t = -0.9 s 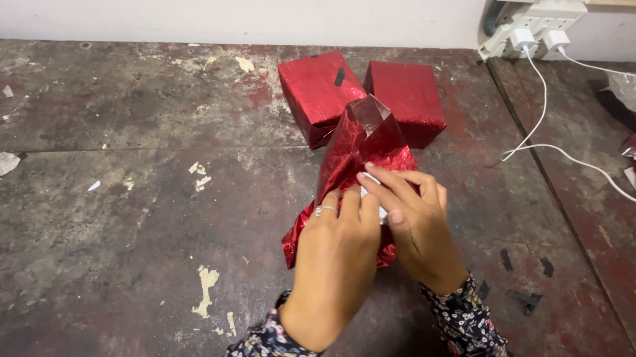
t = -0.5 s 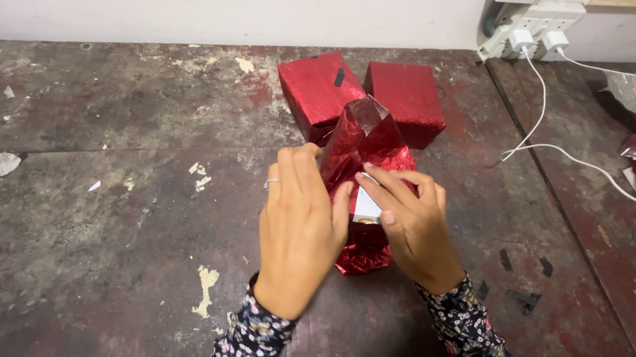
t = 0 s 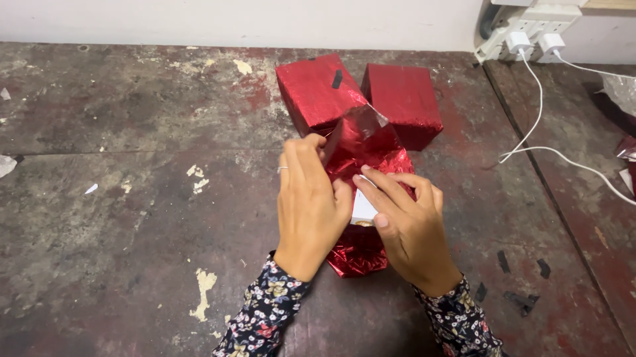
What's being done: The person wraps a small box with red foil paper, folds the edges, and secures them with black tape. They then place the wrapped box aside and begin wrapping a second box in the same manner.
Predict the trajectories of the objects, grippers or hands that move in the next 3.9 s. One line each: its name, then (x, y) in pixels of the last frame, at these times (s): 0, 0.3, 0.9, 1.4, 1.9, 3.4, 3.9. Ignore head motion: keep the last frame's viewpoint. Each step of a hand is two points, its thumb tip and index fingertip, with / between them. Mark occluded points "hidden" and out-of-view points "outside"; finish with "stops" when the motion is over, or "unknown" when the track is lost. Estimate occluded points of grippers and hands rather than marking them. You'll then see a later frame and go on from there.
left hand: (336, 177)/(321, 140) (330, 167)/(313, 135) (331, 172)/(320, 163) (327, 168)/(321, 160) (326, 164)/(315, 145) (322, 157)/(310, 141) (328, 152)/(316, 140)

